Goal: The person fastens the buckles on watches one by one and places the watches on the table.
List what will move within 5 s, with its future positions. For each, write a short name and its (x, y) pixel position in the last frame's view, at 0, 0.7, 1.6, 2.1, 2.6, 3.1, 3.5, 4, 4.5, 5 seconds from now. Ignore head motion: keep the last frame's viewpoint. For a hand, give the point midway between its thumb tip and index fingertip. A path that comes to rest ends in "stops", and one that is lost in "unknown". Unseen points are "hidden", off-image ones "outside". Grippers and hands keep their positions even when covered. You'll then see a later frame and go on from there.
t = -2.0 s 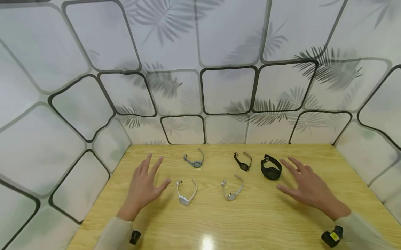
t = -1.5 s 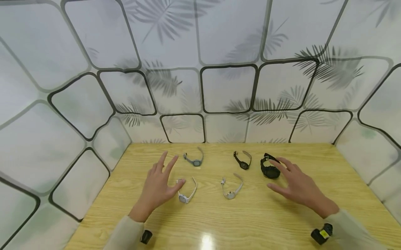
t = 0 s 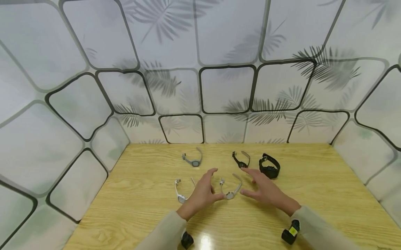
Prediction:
white watch with round silver face: (230, 194) (231, 194) (230, 194) (231, 193) (231, 193) (232, 188) stops
left hand: (222, 181) (226, 189) (225, 189) (227, 187) (226, 184) (228, 180) (227, 176) stops
right hand: (240, 179) (236, 187) (237, 186) (238, 185) (237, 184) (239, 179) (239, 175) (241, 173) stops

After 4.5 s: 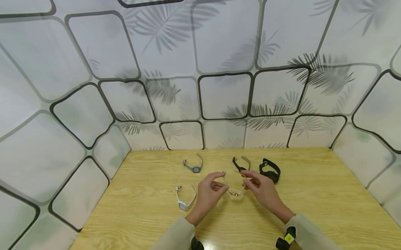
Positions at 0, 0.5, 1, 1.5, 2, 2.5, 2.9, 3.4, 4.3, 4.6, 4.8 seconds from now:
right hand: (242, 176) (242, 176) (240, 177) (240, 178) (239, 183) (236, 180) (234, 180) (233, 179) (233, 184) stops

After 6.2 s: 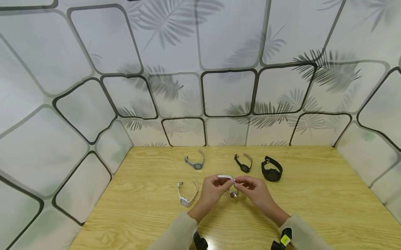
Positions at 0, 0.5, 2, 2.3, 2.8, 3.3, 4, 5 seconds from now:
white watch with round silver face: (233, 192) (227, 177) (229, 183) (229, 184) (229, 185) (230, 185) (232, 186) (231, 190)
right hand: (233, 182) (238, 173) (235, 169) stops

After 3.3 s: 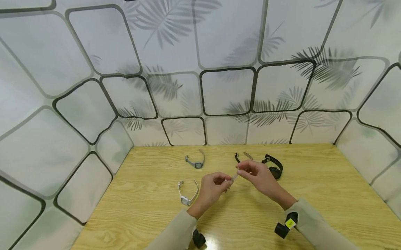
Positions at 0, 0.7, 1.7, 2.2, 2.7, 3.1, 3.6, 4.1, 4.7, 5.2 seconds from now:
right hand: (236, 169) (237, 168) (237, 167) (235, 169) (235, 167) (234, 169) (231, 175) stops

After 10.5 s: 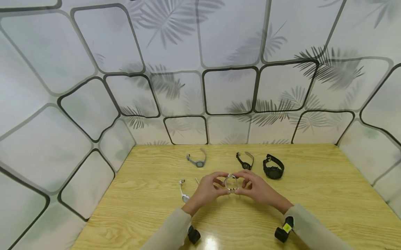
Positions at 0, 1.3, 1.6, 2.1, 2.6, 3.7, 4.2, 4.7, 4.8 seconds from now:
left hand: (230, 182) (227, 180) (227, 179) (227, 179) (227, 179) (212, 170) (198, 170) (185, 170) (183, 171)
right hand: (232, 182) (230, 181) (230, 179) (230, 178) (230, 178) (228, 172) (221, 173) (216, 171) (214, 171)

